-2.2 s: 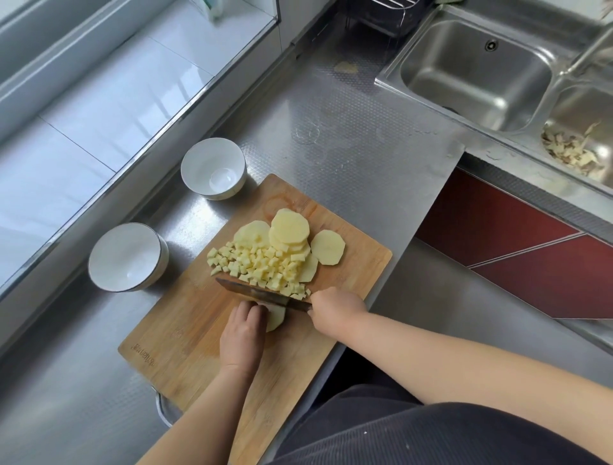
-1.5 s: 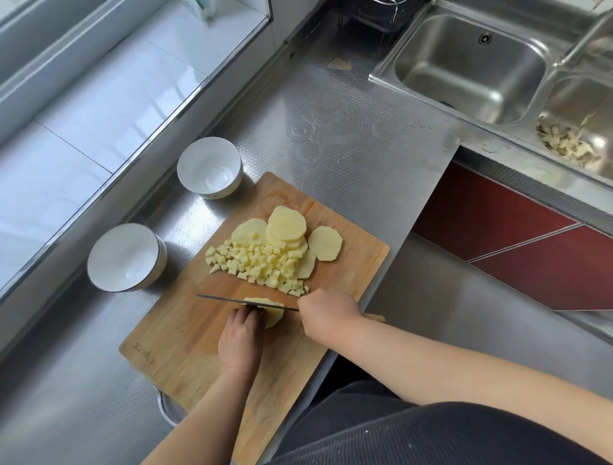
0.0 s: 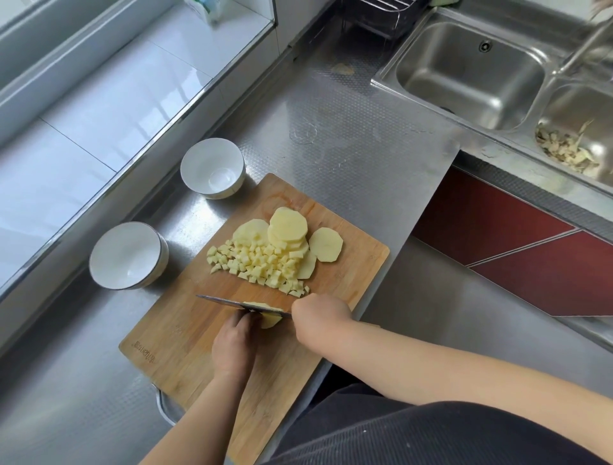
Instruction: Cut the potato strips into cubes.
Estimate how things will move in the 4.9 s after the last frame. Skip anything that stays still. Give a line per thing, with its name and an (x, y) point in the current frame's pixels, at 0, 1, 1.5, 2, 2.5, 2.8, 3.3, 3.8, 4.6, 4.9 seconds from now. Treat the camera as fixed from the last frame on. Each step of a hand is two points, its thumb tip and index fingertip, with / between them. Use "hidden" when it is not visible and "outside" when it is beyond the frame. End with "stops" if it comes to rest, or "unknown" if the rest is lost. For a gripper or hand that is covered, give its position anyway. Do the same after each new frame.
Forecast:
cleaver with wooden handle: (247, 306) (254, 309) (249, 313) (268, 316) (257, 315) (257, 317) (263, 328) (291, 333) (324, 260) (313, 262)
left hand: (253, 339)/(254, 321) (257, 341)/(257, 327) (258, 342)/(258, 328) (260, 296)/(256, 291) (272, 312)/(281, 308) (270, 316)/(282, 313) (273, 294)/(285, 298) (271, 284)/(282, 293) (278, 321)/(280, 285) (263, 326)/(280, 288)
right hand: (313, 314)/(307, 315) (302, 318)/(307, 320) (314, 325)/(310, 329) (307, 321)/(310, 321) (307, 323)/(311, 328) (303, 317)/(309, 321) (306, 320)/(307, 316) (354, 330)/(341, 313) (368, 295)/(365, 280) (357, 290)/(354, 277)

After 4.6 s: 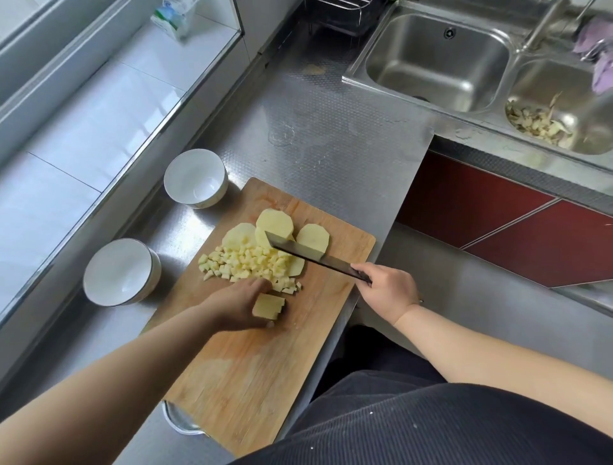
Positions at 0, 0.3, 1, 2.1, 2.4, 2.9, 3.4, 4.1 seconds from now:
cleaver with wooden handle: (311, 255) (300, 258) (251, 279) (254, 290) (244, 294) (238, 304) (259, 290) (238, 311)
stack of potato slices: (267, 307) (268, 310) (252, 310) (256, 311) (254, 307) (254, 311) (254, 318) (254, 319)
left hand: (272, 318)/(272, 284) (259, 325)/(272, 287) (269, 316)/(236, 301) (257, 314)/(249, 317) (257, 318)/(250, 318) (255, 328)/(248, 315) (254, 319)/(250, 321) (252, 333)/(245, 323)
right hand: (357, 284)/(352, 269) (346, 280)/(341, 268) (295, 289)/(294, 285) (300, 298)/(307, 298) (296, 301)/(301, 304) (306, 307)/(301, 309) (299, 304)/(310, 305) (304, 317)/(299, 319)

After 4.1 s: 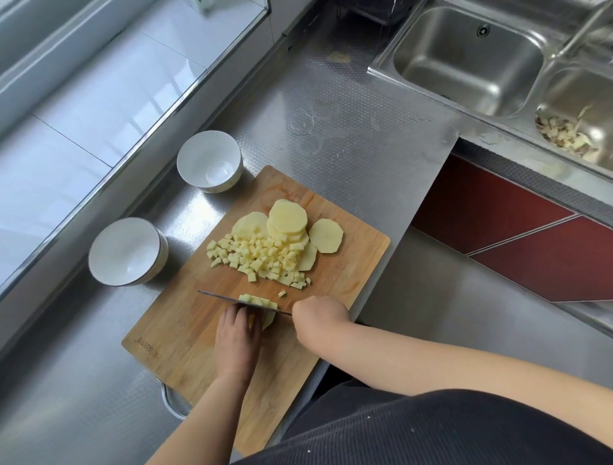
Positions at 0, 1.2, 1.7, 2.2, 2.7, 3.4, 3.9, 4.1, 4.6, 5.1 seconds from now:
cleaver with wooden handle: (246, 303) (246, 307) (270, 288) (241, 305) (242, 311) (241, 312) (264, 271) (263, 277) (273, 258) (263, 299)
stack of potato slices: (261, 311) (262, 315) (263, 321) (258, 320) (253, 317) (255, 315) (279, 290) (276, 291) (276, 291) hidden
left hand: (257, 325)/(251, 314) (251, 331)/(250, 320) (254, 325)/(254, 319) (247, 331)/(245, 328) (248, 333)/(242, 320) (246, 318)/(233, 317) (264, 297)/(262, 291) (235, 298)/(238, 293) (271, 300)/(270, 301) (190, 265)/(195, 261)
right hand: (314, 314)/(307, 316) (314, 319)/(309, 325) (301, 311)/(316, 313) (291, 319)/(301, 323) (298, 326)/(302, 332) (303, 325)/(301, 326) (307, 291)/(314, 295) (304, 298)/(311, 298) (301, 288)/(312, 293) (308, 307)/(319, 310)

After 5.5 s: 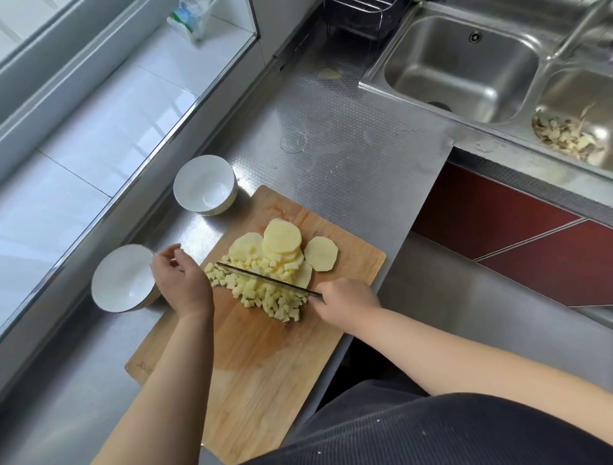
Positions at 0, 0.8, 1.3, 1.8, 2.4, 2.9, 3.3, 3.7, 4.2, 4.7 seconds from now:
cleaver with wooden handle: (266, 280) (313, 276) (316, 281) (329, 283) (328, 256) (321, 210) (323, 200) (320, 207) (314, 216) (295, 232)
stack of potato slices: (282, 237) (282, 237) (282, 237) (282, 237) (282, 237) (285, 234) (292, 242) (288, 241) (251, 221) (231, 248)
left hand: (177, 251)/(180, 246) (316, 279)/(308, 277) (271, 268)/(270, 265) (332, 272)/(319, 256) (257, 266)/(252, 278) (297, 246)/(279, 212) (300, 257)/(298, 220) (300, 251)/(290, 222) (249, 203)/(256, 203) (241, 242)/(244, 232)
right hand: (309, 291)/(319, 296) (347, 288)/(343, 270) (369, 286)/(360, 267) (365, 291)/(354, 271) (380, 260)/(373, 249) (362, 228)/(363, 213) (361, 223)/(363, 211) (358, 231)/(360, 217) (350, 240)/(354, 228) (325, 263)/(325, 265)

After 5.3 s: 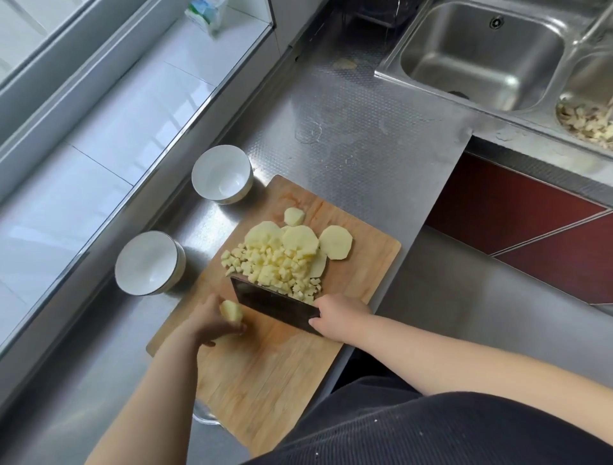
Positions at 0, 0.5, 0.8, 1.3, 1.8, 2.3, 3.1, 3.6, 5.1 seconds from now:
cleaver with wooden handle: (274, 305) (277, 286) (276, 287) (257, 296) (253, 302) (268, 293) (256, 311) stops
stack of potato slices: (231, 312) (273, 317) (278, 316) (281, 316) (278, 314) stops
left hand: (244, 328)/(227, 301) (281, 328)/(267, 291) (292, 336)/(270, 297) (275, 326)/(275, 321) (274, 328)/(274, 307) (272, 331)/(273, 320) (272, 337)/(270, 320) (273, 333)/(271, 318) (271, 339)/(268, 324)
right hand: (308, 314)/(314, 311) (314, 296)/(321, 292) (314, 297)/(321, 293) (308, 307)/(310, 308) (322, 311)/(309, 309) (310, 305)/(320, 306) (324, 319)/(315, 319) stops

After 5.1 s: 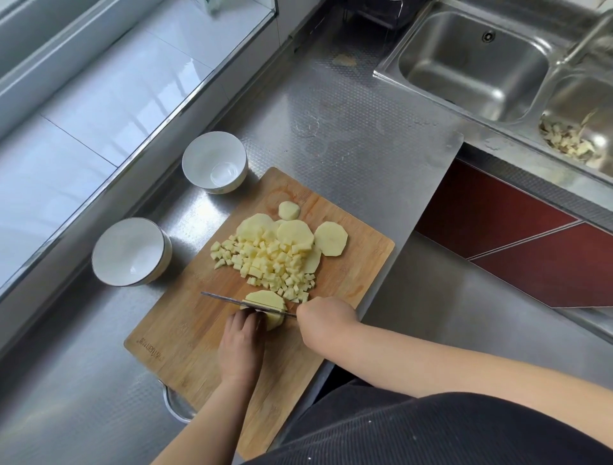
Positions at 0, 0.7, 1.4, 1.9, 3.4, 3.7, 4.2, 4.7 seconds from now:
cleaver with wooden handle: (249, 304) (258, 300) (252, 306) (247, 307) (250, 313) (244, 317) (243, 321) (251, 320)
left hand: (261, 335)/(258, 320) (262, 325)/(257, 323) (258, 331)/(257, 324) (257, 334)/(255, 325) (255, 331)/(253, 327) (252, 334)/(251, 325) (249, 340)/(248, 330) (210, 308)/(215, 312)
right hand: (321, 314)/(312, 317) (306, 313)/(315, 315) (309, 317)/(300, 312) (306, 317)/(293, 307) (299, 318)/(306, 319) (302, 325)/(303, 327) (314, 332)/(308, 334) (312, 328)/(310, 329)

